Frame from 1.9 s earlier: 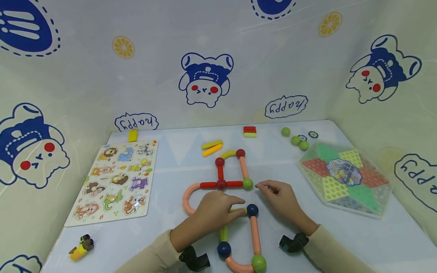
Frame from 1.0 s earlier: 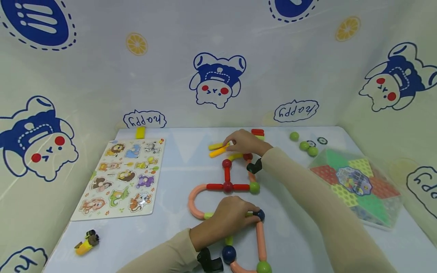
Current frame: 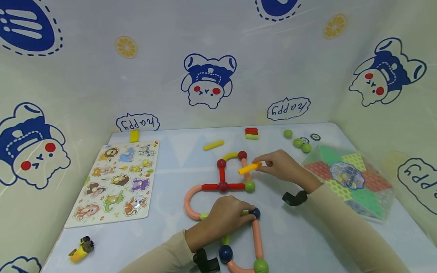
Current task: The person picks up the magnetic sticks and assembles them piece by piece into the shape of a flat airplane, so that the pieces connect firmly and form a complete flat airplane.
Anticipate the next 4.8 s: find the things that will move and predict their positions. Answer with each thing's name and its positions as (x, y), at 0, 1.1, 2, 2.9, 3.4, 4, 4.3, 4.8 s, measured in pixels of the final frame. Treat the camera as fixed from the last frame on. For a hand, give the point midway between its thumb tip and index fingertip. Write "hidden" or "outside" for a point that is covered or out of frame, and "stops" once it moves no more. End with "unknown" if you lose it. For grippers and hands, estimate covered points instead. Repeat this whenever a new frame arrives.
long orange magnetic stick: (250, 168) (273, 206) stops
long yellow magnetic stick: (214, 145) (214, 145) (214, 145) (228, 150) (267, 175) (270, 190) stops
right hand: (254, 168) (277, 207) (225, 145) (235, 152) (273, 179) (278, 195) (277, 193) (296, 163)

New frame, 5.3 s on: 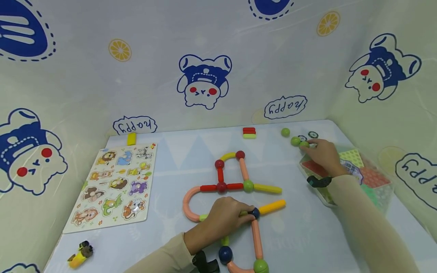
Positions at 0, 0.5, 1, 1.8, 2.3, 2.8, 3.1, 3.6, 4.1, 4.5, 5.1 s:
long orange magnetic stick: (272, 206) (272, 206) (272, 206) (272, 206) (272, 206) (269, 202) (268, 200) (266, 197) stops
long yellow magnetic stick: (268, 189) (268, 189) (268, 189) (268, 189) (268, 189) (265, 188) (263, 186) (260, 183) stops
green magnetic ball: (304, 146) (304, 155) (290, 191) (287, 196) (287, 196) (284, 191) (282, 188) stops
short light green magnetic stick: (249, 136) (249, 136) (249, 136) (249, 136) (249, 136) (249, 136) (249, 136) (249, 136) (249, 136) (249, 137) (272, 162)
right hand: (304, 146) (303, 158) (289, 193) (288, 198) (288, 198) (285, 194) (282, 191) (277, 181) (256, 140) (252, 139) (275, 164)

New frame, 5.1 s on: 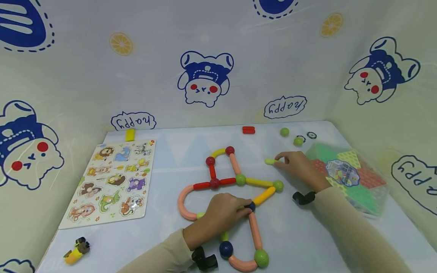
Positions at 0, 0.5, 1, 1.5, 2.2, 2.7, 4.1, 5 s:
short light green magnetic stick: (272, 162) (295, 187) stops
short red magnetic stick: (249, 132) (249, 132) (249, 132) (249, 132) (249, 132) (249, 132) (291, 176) (289, 180)
right hand: (274, 163) (298, 189) (296, 193) (296, 192) (286, 173) (254, 132) (294, 178) (286, 188)

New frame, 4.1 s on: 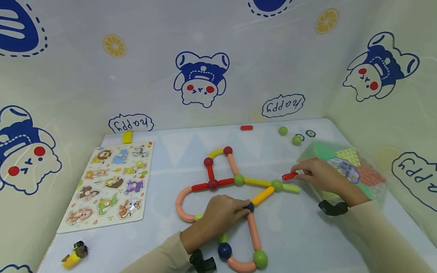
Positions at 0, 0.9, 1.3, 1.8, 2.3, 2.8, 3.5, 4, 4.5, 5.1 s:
green magnetic ball: (297, 140) (297, 140) (297, 140) (297, 140) (297, 140) (302, 143) (298, 168) (293, 170) stops
left hand: (250, 209) (251, 209) (251, 209) (250, 209) (253, 208) (281, 186) (279, 188) stops
right hand: (292, 177) (284, 188) (282, 188) (286, 174) (298, 140) (302, 143) (297, 170) (292, 170) (293, 146) (285, 133)

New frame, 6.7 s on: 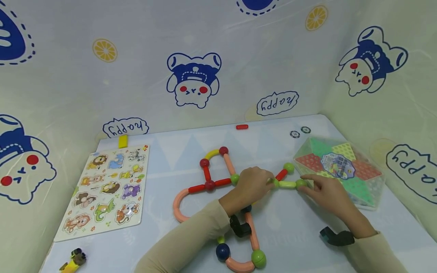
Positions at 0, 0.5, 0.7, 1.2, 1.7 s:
short red magnetic stick: (242, 127) (242, 127) (242, 127) (244, 131) (279, 147)
right hand: (299, 183) (266, 135) (251, 128) (247, 133) (276, 149)

